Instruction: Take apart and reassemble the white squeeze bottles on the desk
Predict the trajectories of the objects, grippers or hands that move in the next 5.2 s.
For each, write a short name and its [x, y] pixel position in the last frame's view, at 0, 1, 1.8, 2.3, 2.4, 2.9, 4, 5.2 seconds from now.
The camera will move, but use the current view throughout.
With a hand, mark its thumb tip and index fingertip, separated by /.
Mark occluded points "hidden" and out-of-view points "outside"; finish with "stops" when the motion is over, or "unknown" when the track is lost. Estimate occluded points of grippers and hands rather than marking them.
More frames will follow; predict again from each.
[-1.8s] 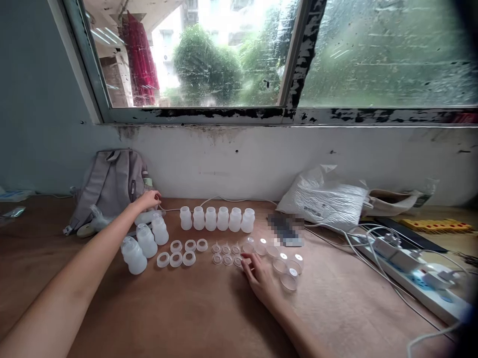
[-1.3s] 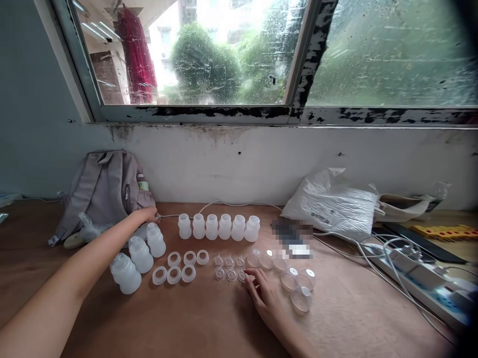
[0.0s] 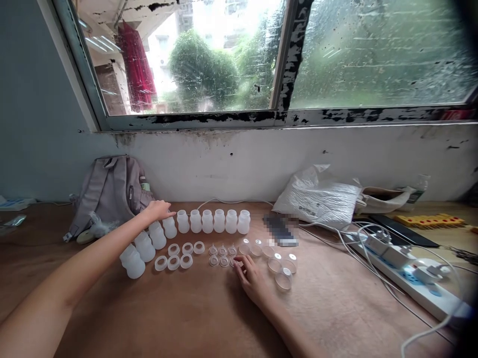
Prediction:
white screw ring: [186, 262] [186, 262] [215, 254] [222, 280] [222, 282] [222, 282] [234, 277] [222, 276]
clear silicone nipple: [234, 262] [234, 262] [225, 275] [222, 278] [222, 279] [223, 280] [234, 273] [223, 270]
left hand: [177, 213]/[168, 211] [181, 218]/[179, 215] [218, 258]/[214, 248] [227, 288]/[227, 272] [227, 290]/[227, 276] [226, 281]/[225, 274] [229, 280]/[232, 272] [216, 263]/[220, 269]
right hand: [238, 263]/[233, 263] [237, 264]/[233, 265] [233, 281]/[223, 274] [241, 275]/[233, 276] [241, 275]/[232, 275] [240, 277]/[229, 273] [236, 274]/[238, 271] [229, 273]/[228, 272]

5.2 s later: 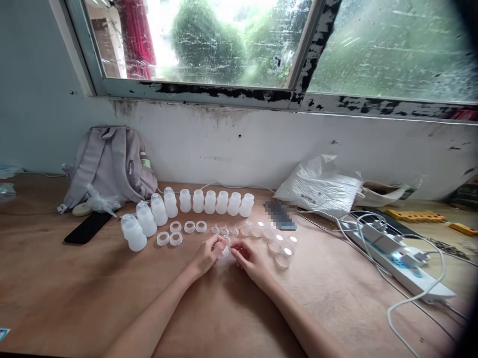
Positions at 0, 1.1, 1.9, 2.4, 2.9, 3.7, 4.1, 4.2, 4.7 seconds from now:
white squeeze bottle body: [185, 201] [187, 213] [219, 249] [226, 258] [228, 263] [220, 253] [222, 255] [228, 264] [227, 262]
white screw ring: [226, 253] [172, 220] [212, 236] [217, 238] [216, 237] [212, 241] [212, 242] [215, 241] [215, 239]
clear silicone nipple: [226, 248] hidden hidden [214, 231] [213, 231] hidden hidden hidden [211, 231]
left hand: [222, 240]/[224, 246] [167, 217]/[174, 213] [217, 244]/[216, 235] [215, 237]/[214, 231] [213, 233]/[214, 233] [214, 236]/[212, 246] [215, 235]/[213, 245] [216, 235]/[216, 236] [211, 232]/[216, 229]
right hand: [233, 250]/[232, 250] [198, 214]/[198, 213] [214, 259]/[219, 242] [216, 257]/[218, 242] [225, 248]/[216, 252] [218, 258]/[217, 239] [217, 258]/[217, 248] [224, 249]/[215, 253] [223, 249]/[217, 251]

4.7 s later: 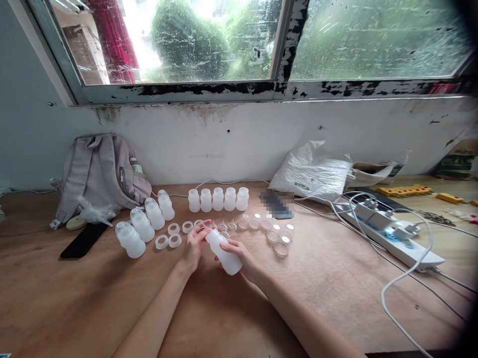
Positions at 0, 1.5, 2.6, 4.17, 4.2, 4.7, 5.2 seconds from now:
white squeeze bottle body: [226, 257] [221, 248] [214, 257] [226, 257] [226, 257] [226, 257] [226, 277]
white screw ring: [212, 236] [212, 234] [212, 237] [226, 237] [226, 238] [226, 237] [227, 251]
clear silicone nipple: [208, 229] [209, 229] [211, 229] [226, 230] [227, 231] [226, 230] [226, 240]
clear dome cap: [282, 247] [282, 247] [284, 240] [226, 229] [226, 230] [225, 231] [227, 241]
left hand: [208, 229]/[213, 226] [217, 234]/[219, 233] [210, 230]/[216, 228] [236, 256]/[232, 241] [236, 256]/[232, 242] [236, 256]/[231, 240] [228, 242]/[231, 238]
right hand: [221, 245]/[215, 247] [214, 252]/[220, 237] [278, 236]/[277, 231] [226, 225]/[232, 226] [226, 225]/[232, 226] [229, 226]/[231, 226] [231, 231]/[229, 235]

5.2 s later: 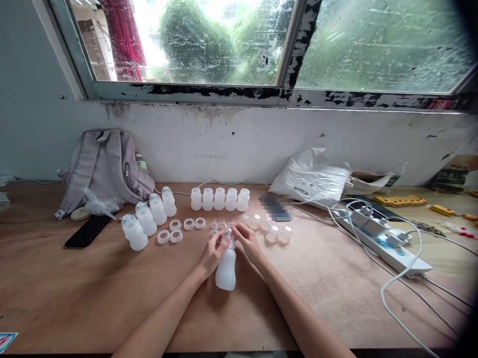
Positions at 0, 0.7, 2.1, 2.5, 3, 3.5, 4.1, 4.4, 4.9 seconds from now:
white squeeze bottle body: [226, 271] [189, 203] [182, 201] stops
white screw ring: [228, 247] [194, 191] [181, 191] stops
white screw ring: [200, 223] [200, 223] [202, 222] [214, 237] [223, 249] [226, 247] [228, 243] [227, 245] [204, 230]
clear silicone nipple: [228, 237] [195, 186] [180, 186] stops
clear silicone nipple: [225, 234] [225, 234] [226, 240] [224, 248] [224, 248] [225, 245] [228, 241] [228, 243] [205, 228]
clear dome cap: [228, 238] [196, 187] [180, 187] stops
left hand: [230, 239]/[231, 235] [196, 194]/[195, 186] [204, 231]/[203, 225] [219, 243]/[216, 236] [230, 254]/[227, 243] [222, 236]/[223, 238] [226, 248]/[230, 241] [225, 249]/[229, 241] [208, 231]/[207, 226]
right hand: [233, 229]/[230, 232] [232, 231]/[227, 229] [228, 241]/[227, 238] [230, 244]/[226, 242] [235, 236]/[231, 236] [229, 246]/[226, 243] [231, 244]/[235, 246] [231, 245]/[235, 247] [228, 241]/[227, 241]

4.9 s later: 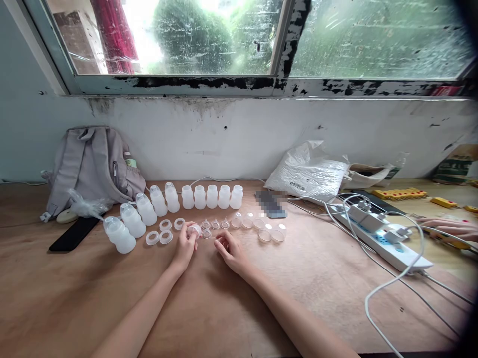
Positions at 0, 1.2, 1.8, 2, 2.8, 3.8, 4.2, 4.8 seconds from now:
white squeeze bottle body: [187, 198] [196, 208] [208, 238] [210, 241] [212, 240] [213, 251] [214, 255] [200, 248]
white screw ring: [193, 231] [180, 221] [197, 231] [199, 234] [201, 234] [203, 238] [203, 237] [203, 226]
clear silicone nipple: [193, 229] [180, 220] [193, 228] [195, 231] [196, 231] [200, 233] [199, 231] [204, 217]
left hand: [197, 232]/[197, 226] [175, 217]/[183, 211] [203, 236]/[201, 226] [206, 241]/[202, 230] [198, 233]/[198, 222] [204, 236]/[202, 227] [203, 236]/[200, 220] [196, 228]/[209, 232]
right hand: [217, 242]/[217, 242] [206, 214]/[208, 209] [205, 247]/[210, 231] [209, 246]/[208, 233] [209, 247]/[212, 232] [204, 254]/[205, 241] [204, 252]/[203, 245] [234, 222]/[234, 211]

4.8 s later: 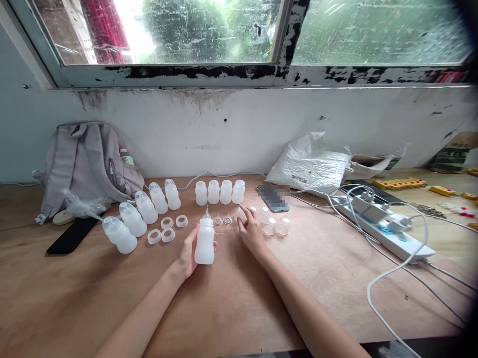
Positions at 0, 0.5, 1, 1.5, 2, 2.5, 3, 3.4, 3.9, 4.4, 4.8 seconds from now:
white squeeze bottle body: [205, 246] [206, 251] [214, 262] [215, 264] [215, 265] [211, 244] [188, 194] stops
white screw ring: [206, 223] [210, 228] [222, 237] [222, 240] [220, 241] [217, 227] [188, 184] [183, 184] stops
white screw ring: [168, 235] [168, 235] [168, 235] [168, 235] [168, 235] [168, 235] [176, 233] [183, 231] [191, 230] [202, 226] [214, 240]
clear silicone nipple: [207, 214] [213, 219] [224, 228] [224, 232] [222, 233] [220, 220] [196, 194] [182, 179] stops
clear silicone nipple: [209, 230] [209, 230] [209, 230] [209, 230] [209, 230] [209, 230] [209, 230] [209, 230] [208, 230] [214, 242] [216, 241]
clear dome cap: [240, 216] [238, 217] [225, 228] [224, 233] [222, 234] [220, 221] [188, 181] [182, 180] stops
left hand: [200, 225]/[212, 229] [215, 242]/[218, 238] [227, 256]/[227, 249] [228, 259]/[225, 251] [227, 258]/[223, 252] [209, 237]/[209, 226] [171, 227]/[171, 223] [175, 230]/[172, 233] [191, 233]/[193, 231] [197, 233]/[201, 229] [213, 244]/[214, 234]
right hand: [238, 218]/[237, 207] [242, 213]/[243, 208] [229, 221]/[225, 218] [227, 226]/[221, 224] [223, 229]/[218, 225] [222, 217]/[217, 211] [185, 182]/[184, 179] [180, 184]/[182, 177] [210, 223]/[211, 222] [218, 244]/[216, 239] [223, 241]/[217, 237]

